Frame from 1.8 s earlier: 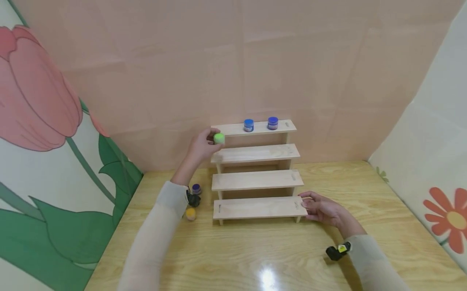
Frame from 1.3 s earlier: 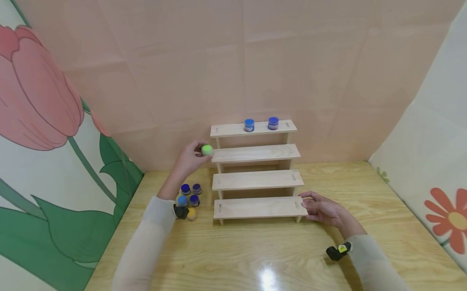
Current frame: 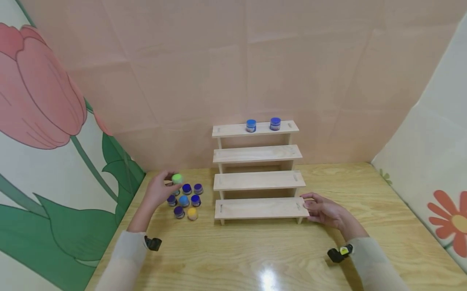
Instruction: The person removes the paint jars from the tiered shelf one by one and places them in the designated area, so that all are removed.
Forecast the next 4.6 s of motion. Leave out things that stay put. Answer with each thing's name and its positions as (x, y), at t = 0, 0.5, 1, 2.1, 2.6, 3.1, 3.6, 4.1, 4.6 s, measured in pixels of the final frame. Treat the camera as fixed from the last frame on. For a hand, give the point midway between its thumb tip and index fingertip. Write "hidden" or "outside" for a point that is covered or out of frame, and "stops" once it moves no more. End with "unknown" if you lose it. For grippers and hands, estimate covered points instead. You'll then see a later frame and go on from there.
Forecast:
paint jar with light green lid: (177, 179) (171, 189) (165, 197) (165, 208) (166, 210) (167, 210) (167, 210) (167, 210) hidden
left hand: (188, 179) (181, 187) (175, 195) (176, 208) (175, 210) (176, 209) (175, 194) (192, 168) (214, 150)

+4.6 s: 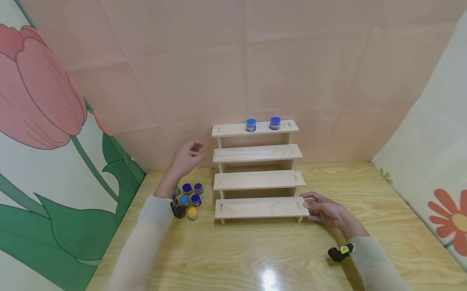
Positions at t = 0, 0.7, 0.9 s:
left hand: (214, 149) (241, 130) (247, 127)

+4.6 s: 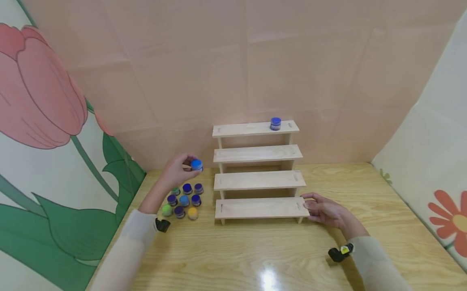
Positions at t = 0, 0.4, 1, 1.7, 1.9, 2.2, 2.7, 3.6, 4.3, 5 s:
paint jar with light blue lid: (197, 166) (193, 175) (189, 191) (187, 205) (187, 209) (186, 215) (187, 223) (187, 227) stops
left hand: (208, 167) (204, 176) (201, 192) (198, 206) (197, 210) (197, 216) (199, 224) (198, 228) (201, 206) (234, 161)

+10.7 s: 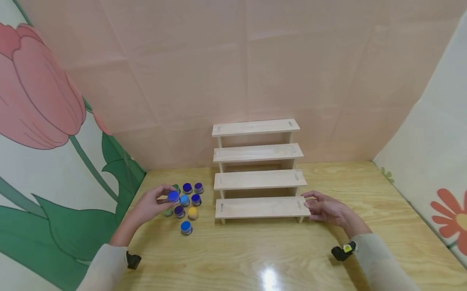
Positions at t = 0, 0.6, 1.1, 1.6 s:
paint jar with dark blue lid: (174, 197) (171, 214) (170, 222) (170, 225)
left hand: (185, 197) (181, 214) (181, 222) (180, 224)

